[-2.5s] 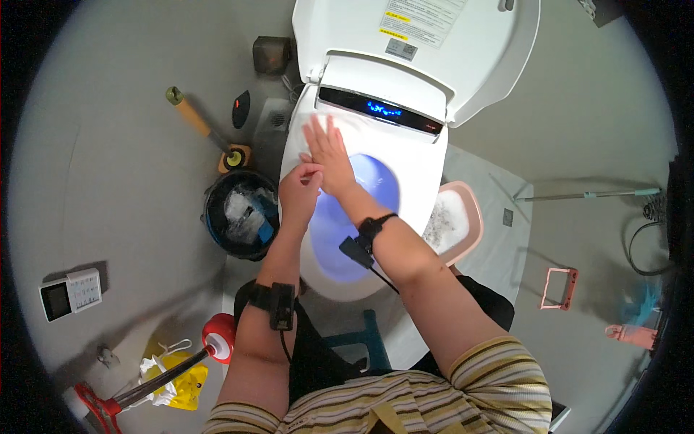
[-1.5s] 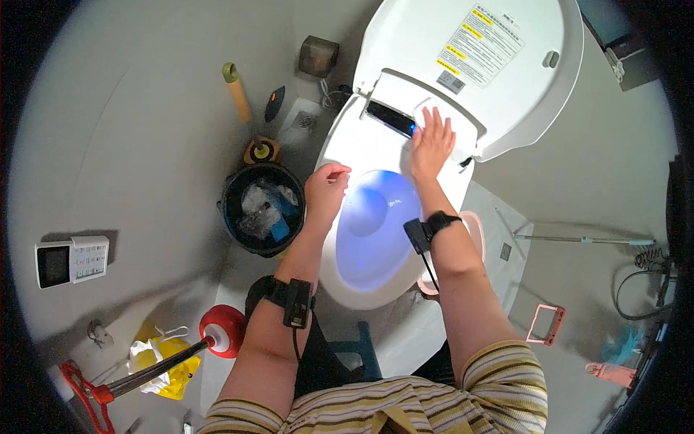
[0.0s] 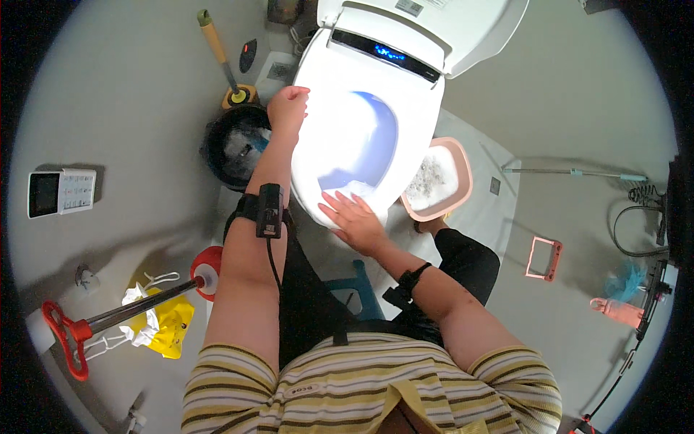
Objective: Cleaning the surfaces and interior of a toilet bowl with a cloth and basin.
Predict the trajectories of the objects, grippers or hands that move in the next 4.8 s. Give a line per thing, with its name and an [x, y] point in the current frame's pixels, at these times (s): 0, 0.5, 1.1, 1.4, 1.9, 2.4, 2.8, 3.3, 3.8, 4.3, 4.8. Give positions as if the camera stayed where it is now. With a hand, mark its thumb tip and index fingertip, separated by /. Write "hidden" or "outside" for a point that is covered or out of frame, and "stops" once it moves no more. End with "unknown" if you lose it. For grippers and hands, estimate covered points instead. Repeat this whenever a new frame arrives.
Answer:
white cleaning cloth: [351, 195] [415, 140] [420, 148] [377, 185] [406, 113] [315, 102] [315, 193] [404, 130] [385, 178] [398, 109] [411, 147]
left hand: [305, 94]/[309, 92] [320, 96]/[323, 93] [318, 93]/[321, 90] [312, 94]/[316, 91] [301, 92]/[304, 89] [299, 87]/[302, 85] [308, 90]/[311, 87] [311, 92]/[314, 91] stops
right hand: [337, 231]/[322, 203] [395, 163]/[391, 151] [408, 157]/[428, 146] [370, 201]/[382, 179] [398, 131]/[400, 103] [303, 119]/[302, 94] [323, 221]/[303, 210] [400, 165]/[392, 151] [368, 210]/[366, 199] [399, 139]/[394, 133] [402, 158]/[410, 136]

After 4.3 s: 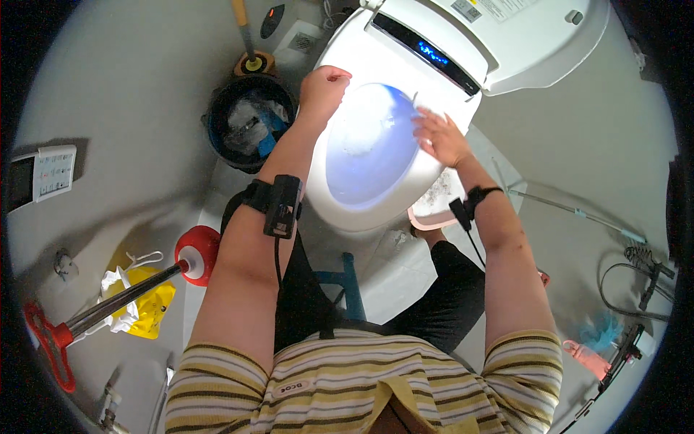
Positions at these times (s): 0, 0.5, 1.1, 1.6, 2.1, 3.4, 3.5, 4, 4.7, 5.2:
white cleaning cloth: [426, 112] [432, 157] [350, 202] [428, 233] [622, 56] outside hidden hidden [574, 27] [540, 65]
white toilet seat: [375, 138] [375, 138] [381, 132] [401, 133] [492, 36] outside stops
left hand: [347, 81]/[350, 79] [343, 77]/[345, 76] [330, 72]/[333, 71] [315, 66]/[320, 64] [342, 75]/[344, 75] [363, 85]/[365, 85] [363, 86]/[365, 85] [357, 86]/[359, 83] [371, 88]/[373, 88] [389, 84]/[392, 82]
right hand: [421, 144]/[416, 136] [420, 165]/[433, 144] [342, 223]/[344, 191] [400, 249]/[411, 196] [610, 49]/[603, 33] outside outside unknown

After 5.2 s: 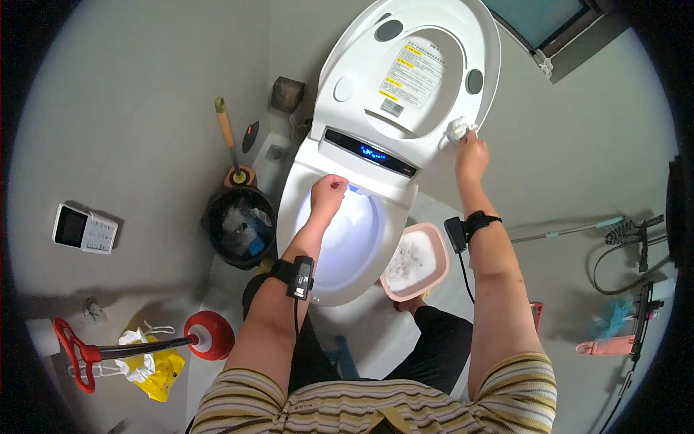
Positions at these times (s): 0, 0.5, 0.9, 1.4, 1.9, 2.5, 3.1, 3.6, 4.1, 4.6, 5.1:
white cleaning cloth: [460, 129] [466, 124] [448, 162] [450, 128] [453, 121] [433, 141] [403, 135] [316, 85] [358, 65] [350, 53] [356, 60]
left hand: [343, 186]/[345, 184] [351, 195]/[351, 193] [359, 203]/[358, 202] [352, 201]/[351, 201] [332, 191]/[329, 183] [297, 214]/[276, 192] stops
right hand: [462, 138]/[470, 132] [465, 131]/[476, 114] [437, 173]/[454, 156] [439, 152]/[447, 129] [432, 144]/[444, 118] [427, 164]/[427, 140] [388, 161]/[392, 133] [316, 116]/[309, 93] [343, 96]/[348, 67] [340, 85]/[334, 63] [349, 85]/[339, 64]

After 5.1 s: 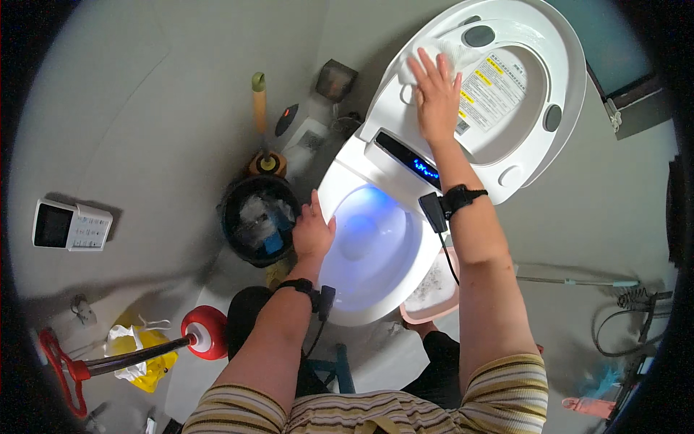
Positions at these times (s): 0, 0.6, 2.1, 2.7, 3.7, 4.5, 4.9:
white cleaning cloth: [430, 60] [383, 119] [427, 99] [486, 169] [422, 96] [481, 63] [528, 96]
right hand: [417, 87]/[411, 60] [380, 142]/[364, 120] [411, 122]/[429, 94] [458, 178]/[466, 157] [390, 98]/[444, 94] [504, 38]/[497, 36] [542, 83]/[547, 90]

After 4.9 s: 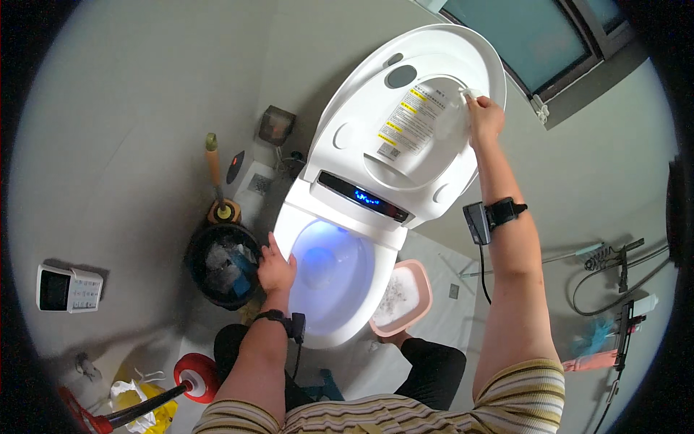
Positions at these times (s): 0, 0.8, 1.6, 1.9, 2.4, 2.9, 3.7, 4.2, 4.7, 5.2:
white cleaning cloth: [453, 114] [425, 68] [466, 127] [448, 144] [390, 179] [376, 183] [364, 167] [437, 170] [373, 178] [429, 194]
right hand: [466, 99]/[471, 105] [427, 73]/[425, 68] [469, 123]/[476, 122] [460, 145]/[461, 142] [390, 188]/[392, 182] [377, 186]/[379, 176] [368, 174]/[374, 165] [440, 171]/[443, 163] [376, 181]/[376, 164] [434, 200]/[434, 177]

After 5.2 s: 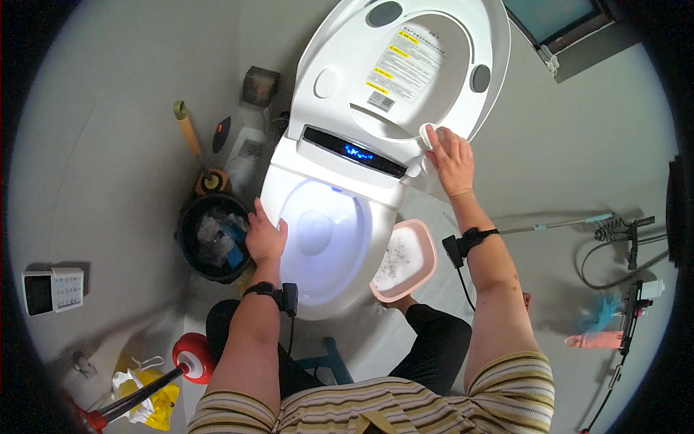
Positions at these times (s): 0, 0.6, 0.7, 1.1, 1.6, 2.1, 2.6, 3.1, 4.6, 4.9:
white cleaning cloth: [427, 146] [453, 140] [439, 147] [446, 154] [451, 138] [451, 140] [452, 138] [450, 145] [418, 172] [370, 147]
right hand: [433, 154]/[431, 128] [468, 135]/[479, 126] [460, 144]/[471, 132] [463, 152]/[475, 143] [446, 139]/[458, 134] [444, 137]/[456, 135] [448, 140]/[457, 134] [450, 140]/[459, 136] [423, 175]/[421, 170] [375, 147]/[376, 138]

